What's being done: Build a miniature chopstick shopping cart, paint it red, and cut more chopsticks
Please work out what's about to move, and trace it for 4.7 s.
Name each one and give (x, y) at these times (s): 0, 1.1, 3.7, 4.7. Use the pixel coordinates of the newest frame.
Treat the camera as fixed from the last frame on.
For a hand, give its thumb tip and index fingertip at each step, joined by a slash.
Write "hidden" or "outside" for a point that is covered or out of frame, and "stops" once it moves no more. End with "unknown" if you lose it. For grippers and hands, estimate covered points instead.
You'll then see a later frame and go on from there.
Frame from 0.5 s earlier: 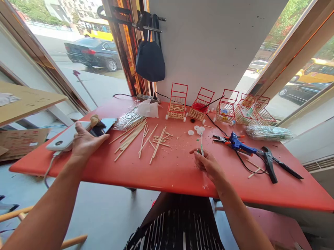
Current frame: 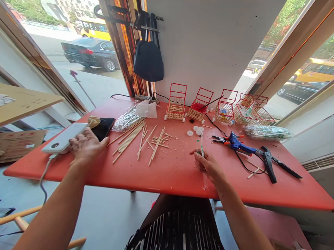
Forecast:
bundle of wrapped chopsticks: (127, 119) (127, 119) (156, 133) (182, 146)
white plastic sheet: (147, 110) (156, 109) hidden (149, 132)
clear plastic bag: (124, 122) (124, 122) (152, 144) (167, 185)
left hand: (108, 136)/(87, 131) (153, 114)/(152, 109) (160, 132)/(162, 128) (182, 173)/(180, 168)
right hand: (194, 152)/(191, 155) (193, 152)/(190, 157) (163, 103)/(165, 111) (189, 113)/(187, 119)

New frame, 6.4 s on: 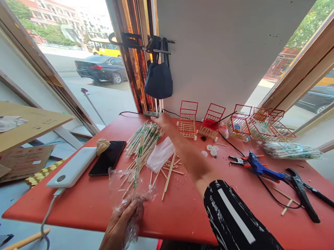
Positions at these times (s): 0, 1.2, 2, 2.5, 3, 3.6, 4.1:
clear plastic bag: (129, 199) (213, 168) (253, 161) (289, 126) (283, 126) (269, 127) (272, 130)
pair of chopsticks: (139, 163) (222, 170) (264, 155) (302, 113) (295, 114) (280, 116) hidden
left hand: (138, 197)/(139, 207) (227, 170)/(222, 164) (241, 175)/(231, 166) (224, 177)/(219, 172) (222, 176)/(218, 177) (224, 179)/(220, 181) (222, 177)/(218, 180)
right hand: (143, 115)/(149, 117) (219, 185)/(219, 172) (258, 158)/(262, 164) (294, 122)/(294, 119) (287, 122)/(287, 120) (277, 125)/(278, 125) (282, 134)/(281, 134)

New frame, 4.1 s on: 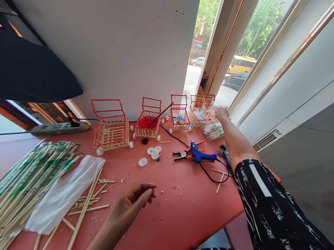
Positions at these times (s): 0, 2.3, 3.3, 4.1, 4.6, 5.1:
empty chopstick wrappers: hidden (154, 191) (164, 179) (162, 180) (160, 177) (170, 169)
pair of chopsticks: hidden hidden hidden (5, 175) (134, 195) (156, 183)
right hand: (216, 114)/(217, 114) (140, 196)/(148, 204) (147, 173)/(153, 176) (146, 173)/(150, 179) (148, 169)/(143, 169) (160, 157)/(156, 160)

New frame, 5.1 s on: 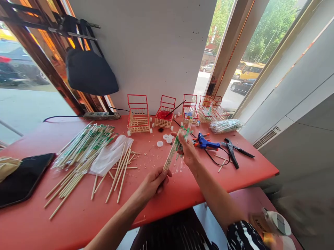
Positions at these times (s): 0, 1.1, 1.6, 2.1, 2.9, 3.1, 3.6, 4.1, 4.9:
empty chopstick wrappers: (183, 144) (164, 159) (167, 173) (172, 160) (175, 154) (176, 152) (177, 152) (180, 150) (171, 154)
pair of chopsticks: (172, 154) (160, 160) (103, 141) (121, 168) hidden hidden hidden hidden hidden
few wrapped chopstick pairs: hidden hidden hidden hidden (85, 132) (73, 120) (154, 157) (162, 159) (134, 139)
left hand: (170, 169)/(169, 177) (156, 135)/(159, 142) (89, 106)/(85, 118) (124, 147)/(124, 141) (91, 139)/(77, 137) (86, 134)/(75, 132) (162, 159)/(158, 163) (164, 170)/(162, 175) (147, 143)/(145, 149)
right hand: (176, 133)/(172, 139) (152, 156)/(155, 168) (154, 167)/(160, 178) (162, 152)/(164, 163) (167, 141)/(170, 150) (168, 140)/(171, 147) (171, 135)/(168, 141) (176, 132)/(172, 140) (159, 149)/(162, 163)

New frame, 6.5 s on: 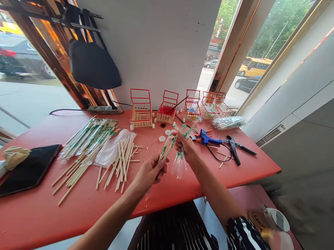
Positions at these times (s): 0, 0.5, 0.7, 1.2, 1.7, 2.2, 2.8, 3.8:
empty chopstick wrappers: (182, 149) (179, 147) (184, 147) (170, 161) (175, 160) (178, 152) (174, 154) (172, 168)
few wrapped chopstick pairs: (166, 150) (167, 153) (153, 149) (129, 119) (108, 125) (162, 153) (168, 144) (121, 129)
left hand: (171, 159)/(168, 163) (173, 158)/(171, 165) (159, 152)/(157, 158) (142, 126)/(136, 131) (122, 132)/(113, 134) (170, 154)/(169, 161) (170, 154)/(168, 164) (116, 110)/(113, 118)
right hand: (176, 131)/(174, 136) (172, 133)/(168, 142) (177, 130)/(174, 140) (155, 159)/(161, 170) (162, 149)/(166, 158) (172, 136)/(165, 139) (164, 140)/(162, 149) (156, 164)/(163, 172)

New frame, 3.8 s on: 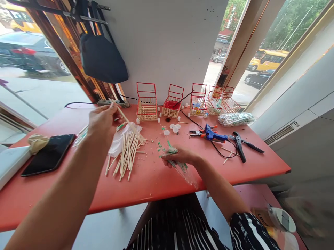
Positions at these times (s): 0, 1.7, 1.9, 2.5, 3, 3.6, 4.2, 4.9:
empty chopstick wrappers: (175, 160) (180, 148) (181, 146) (187, 140) (180, 142) (175, 151) (178, 157) (181, 145)
handful of wrapped chopsticks: hidden (96, 113) (92, 110) (171, 149) (166, 145) (152, 123) (92, 99) (153, 137)
left hand: (124, 103)/(121, 110) (95, 128)/(86, 124) (98, 124)/(94, 123) (171, 159)/(167, 167) (169, 150)/(164, 157) (166, 135)/(158, 139) (118, 109)/(107, 115) (160, 140)/(156, 143)
right hand: (160, 155)/(167, 164) (171, 132)/(174, 139) (173, 127)/(175, 135) (183, 121)/(182, 129) (175, 129)/(172, 139) (163, 143)/(167, 156) (162, 150)/(171, 162) (176, 129)/(174, 130)

